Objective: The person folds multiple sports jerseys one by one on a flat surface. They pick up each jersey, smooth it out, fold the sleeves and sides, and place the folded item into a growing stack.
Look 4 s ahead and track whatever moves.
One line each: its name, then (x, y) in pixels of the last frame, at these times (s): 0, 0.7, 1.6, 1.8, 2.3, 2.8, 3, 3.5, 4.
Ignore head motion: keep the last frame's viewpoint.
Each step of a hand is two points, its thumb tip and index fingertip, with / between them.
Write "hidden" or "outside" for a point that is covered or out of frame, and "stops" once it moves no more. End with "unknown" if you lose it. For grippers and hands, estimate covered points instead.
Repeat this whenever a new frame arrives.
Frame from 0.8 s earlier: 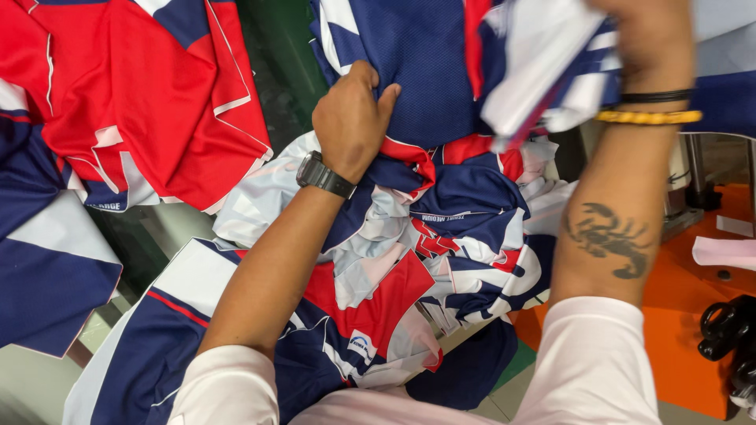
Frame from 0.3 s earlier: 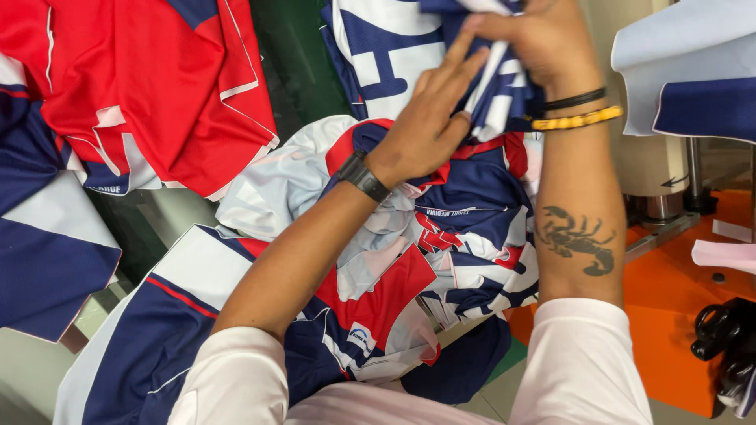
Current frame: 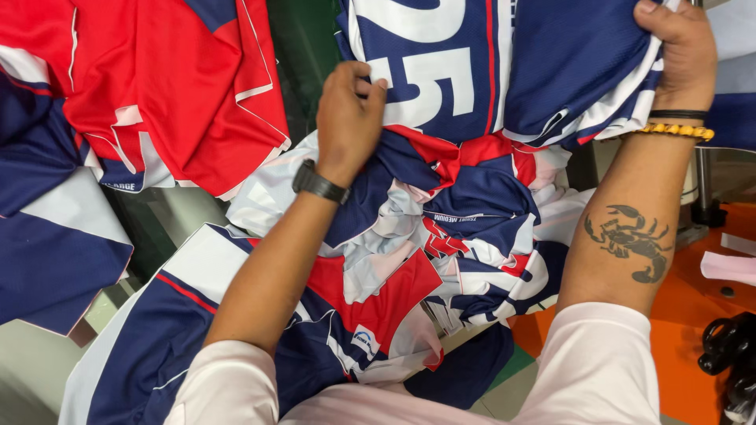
stack of navy and white printed jersey panels: (543, 68) (470, 66) (495, 54) (503, 49) (530, 48) (472, 35) (448, 24) (515, 41) (546, 45)
left hand: (389, 81)/(375, 69) (473, 128)/(496, 62) (421, 277)/(433, 263) (388, 93)/(392, 89) (401, 65)/(374, 40) (456, 72)/(442, 3) (487, 100)/(506, 38) (362, 43)/(344, 45) (369, 50)/(355, 58)
right hand: (639, 12)/(639, 5) (477, 22)/(496, 20) (543, 9)/outside (550, 6)/outside outside outside (473, 8)/outside outside outside

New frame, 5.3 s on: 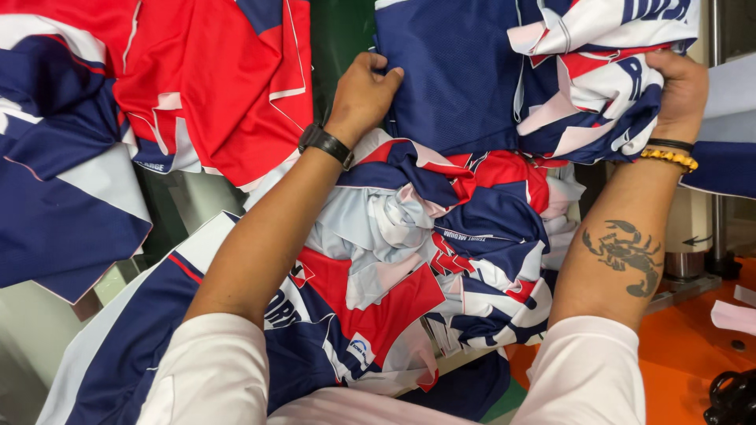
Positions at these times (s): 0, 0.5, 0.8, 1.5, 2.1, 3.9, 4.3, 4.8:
navy, red and white NORD jersey: (278, 313) (278, 313) (257, 303) (261, 327) (244, 314) (206, 421) outside outside
left hand: (397, 68)/(378, 59) (121, 329)/(111, 322) outside outside (71, 328)/(59, 318) unknown

